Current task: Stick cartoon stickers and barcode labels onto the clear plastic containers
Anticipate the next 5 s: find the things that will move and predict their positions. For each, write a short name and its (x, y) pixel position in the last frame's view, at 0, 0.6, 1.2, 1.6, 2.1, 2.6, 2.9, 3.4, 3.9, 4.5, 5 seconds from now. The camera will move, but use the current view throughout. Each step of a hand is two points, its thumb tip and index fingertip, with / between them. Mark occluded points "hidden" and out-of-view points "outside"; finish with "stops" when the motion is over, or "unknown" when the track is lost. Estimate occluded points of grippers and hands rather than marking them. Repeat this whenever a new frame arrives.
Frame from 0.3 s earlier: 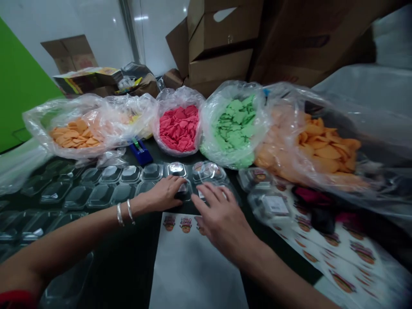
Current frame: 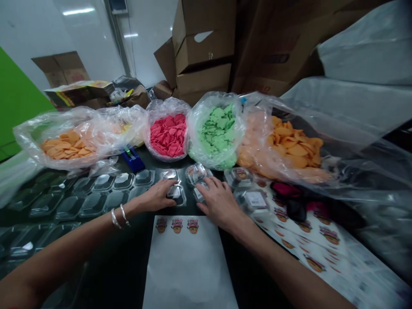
clear plastic clamshell container: (173, 186) (188, 184) (202, 192) (206, 190) (206, 189) (207, 182) stops
clear plastic clamshell container: (198, 182) (200, 190) hidden hidden hidden hidden hidden hidden hidden hidden hidden
clear plastic clamshell container: (209, 180) (208, 189) hidden hidden hidden hidden hidden hidden hidden hidden hidden
cartoon sticker backing sheet: (188, 268) (188, 268) (188, 268) (188, 268) (188, 268) (188, 268) (188, 268) (222, 274) outside outside outside
cartoon burger sticker: (192, 227) (192, 227) (192, 227) (192, 227) (192, 227) (192, 227) (192, 227) (214, 225) (212, 298) outside (189, 264)
cartoon burger sticker: (161, 225) (161, 225) (161, 225) (161, 225) (161, 225) (161, 225) (161, 225) hidden hidden (166, 272) (158, 264)
plastic bag of green pieces: (218, 129) (218, 129) (218, 129) (217, 129) (214, 125) (212, 117) (214, 124) stops
left hand: (172, 202)/(177, 182) (185, 194)/(186, 173) (200, 208)/(207, 189) (208, 206)/(210, 186) (215, 208)/(214, 189) (214, 203)/(214, 187) (214, 198)/(213, 184) (206, 261)/(215, 237) outside outside (180, 261)/(185, 267)
right hand: (199, 202)/(196, 187) (196, 208)/(201, 189) (225, 201)/(223, 196) (205, 167)/(208, 165) (206, 154)/(207, 149) (204, 147)/(206, 143) (210, 156)/(208, 156) outside/(210, 284) outside outside (217, 295)/(218, 273)

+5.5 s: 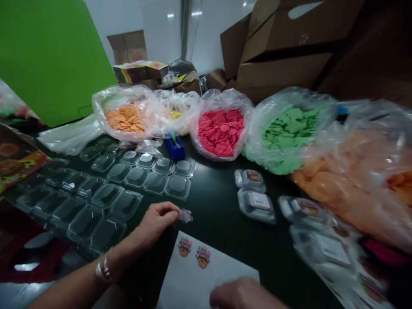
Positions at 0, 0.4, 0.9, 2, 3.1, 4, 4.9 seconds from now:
clear plastic clamshell container: (180, 179) (187, 186) (215, 191) (215, 202) (214, 200) (208, 201) (208, 201)
cartoon sticker backing sheet: (206, 283) (210, 262) (210, 262) (210, 262) (210, 262) outside (180, 305)
cartoon burger sticker: (185, 215) (166, 179) (208, 191) (219, 186) (214, 185) stops
cartoon burger sticker: (203, 257) (203, 246) (203, 246) (203, 246) hidden (182, 250) (182, 252)
cartoon burger sticker: (185, 247) (185, 238) (185, 238) (185, 238) hidden (166, 241) (170, 236)
left hand: (182, 214)/(183, 218) (161, 178)/(162, 181) (201, 193)/(208, 187) (215, 180)/(218, 184) (229, 248)/(232, 255) (176, 296)/(192, 307) (181, 264)/(177, 268)
right hand: (216, 297)/outside (186, 208)/(179, 189) (207, 189)/(210, 196) (219, 227)/(211, 213) (216, 224)/(209, 213) (199, 269)/(204, 245) (182, 267)/(192, 284)

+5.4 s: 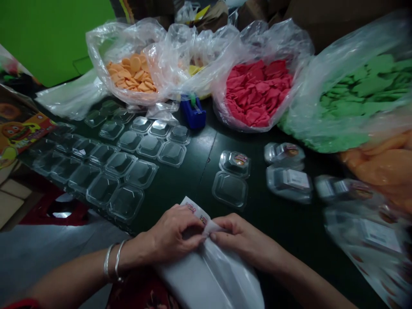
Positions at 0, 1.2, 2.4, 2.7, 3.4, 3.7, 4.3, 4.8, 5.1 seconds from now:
clear plastic clamshell container: (174, 146) (174, 146) (176, 146) (176, 149) (179, 159) (179, 159) (178, 159) (194, 151) (194, 151)
cartoon sticker backing sheet: (207, 262) (194, 247) (199, 217) (199, 217) (199, 217) (199, 217) (199, 217) (196, 237) (199, 247)
cartoon burger sticker: (203, 221) (182, 188) (169, 145) (169, 140) (182, 139) (182, 140) (183, 143) (197, 136) (197, 136)
cartoon burger sticker: (190, 208) (189, 201) (184, 188) (184, 188) (184, 188) (184, 188) (184, 188) (182, 197) (180, 202)
left hand: (201, 233)/(202, 232) (175, 189)/(180, 191) (162, 142)/(167, 145) (160, 136)/(164, 138) (176, 134)/(179, 137) (176, 135)/(180, 139) (183, 139)/(180, 129) (189, 190)/(192, 186) (170, 244)/(180, 228)
right hand: (209, 238)/(217, 248) (224, 232)/(218, 220) (180, 157)/(181, 151) (172, 160)/(171, 137) (180, 175)/(175, 160) (181, 175)/(175, 159) (180, 175)/(177, 162) (199, 193)/(195, 184) (190, 211)/(187, 192)

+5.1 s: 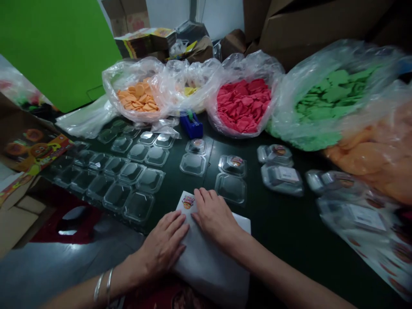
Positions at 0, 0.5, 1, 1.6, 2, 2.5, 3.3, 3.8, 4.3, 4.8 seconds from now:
cartoon sticker backing sheet: (209, 247) (208, 264) (213, 272) (207, 268) (206, 281) (127, 297) (114, 276) hidden hidden hidden
cartoon burger sticker: (188, 203) (188, 216) (182, 226) (179, 225) (177, 241) (100, 252) (97, 233) (95, 224) (103, 247) (113, 246)
left hand: (182, 242)/(190, 226) (174, 254)/(182, 246) (165, 263)/(174, 258) (178, 228)/(183, 232) (170, 236)/(173, 238) (90, 256)/(98, 255) (89, 241)/(93, 241) (89, 231)/(93, 227) (91, 265)/(92, 254) (98, 281)/(99, 261)
right hand: (197, 210)/(193, 193) (198, 229)/(196, 213) (189, 249)/(190, 225) (179, 235)/(184, 248) (180, 254)/(177, 261) (88, 273)/(89, 278) (107, 245)/(108, 249) (109, 223)/(110, 230) (100, 252)/(108, 259) (105, 262)/(114, 268)

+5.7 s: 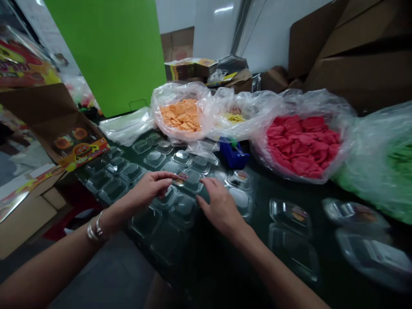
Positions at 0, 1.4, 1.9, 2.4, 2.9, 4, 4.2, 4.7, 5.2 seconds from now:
clear plastic clamshell container: (194, 177) (212, 271) (212, 272) (216, 274) (216, 278) (232, 270) stops
cartoon burger sticker: (180, 179) (226, 247) (225, 243) (223, 246) (224, 244) (234, 240) stops
left hand: (175, 183)/(179, 179) (218, 255)/(218, 243) (215, 256)/(218, 242) (219, 258)/(217, 243) (206, 246)/(213, 231) unknown
right hand: (199, 195)/(197, 181) (227, 264)/(230, 225) (227, 266)/(229, 226) (232, 267)/(231, 234) (226, 265)/(218, 254) unknown

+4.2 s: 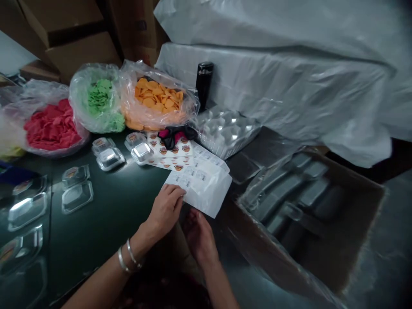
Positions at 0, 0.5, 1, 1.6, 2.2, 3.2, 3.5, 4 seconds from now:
barcode label sheet: (198, 186) (198, 191) (204, 197) (120, 227) (120, 207) stops
white barcode label: hidden hidden (172, 192) (88, 217) (70, 215) (69, 192) (71, 194) (76, 194)
left hand: (181, 198)/(189, 197) (183, 203)/(183, 205) (164, 192)/(167, 192) (72, 218)/(78, 219) (48, 227)/(57, 212) (57, 194)/(65, 193) (61, 194)/(68, 194) (72, 194)/(71, 195)
right hand: (199, 214)/(193, 212) (189, 204)/(187, 198) (178, 209)/(171, 217) (116, 228)/(113, 229) (67, 217)/(77, 224) (74, 212)/(82, 215) stops

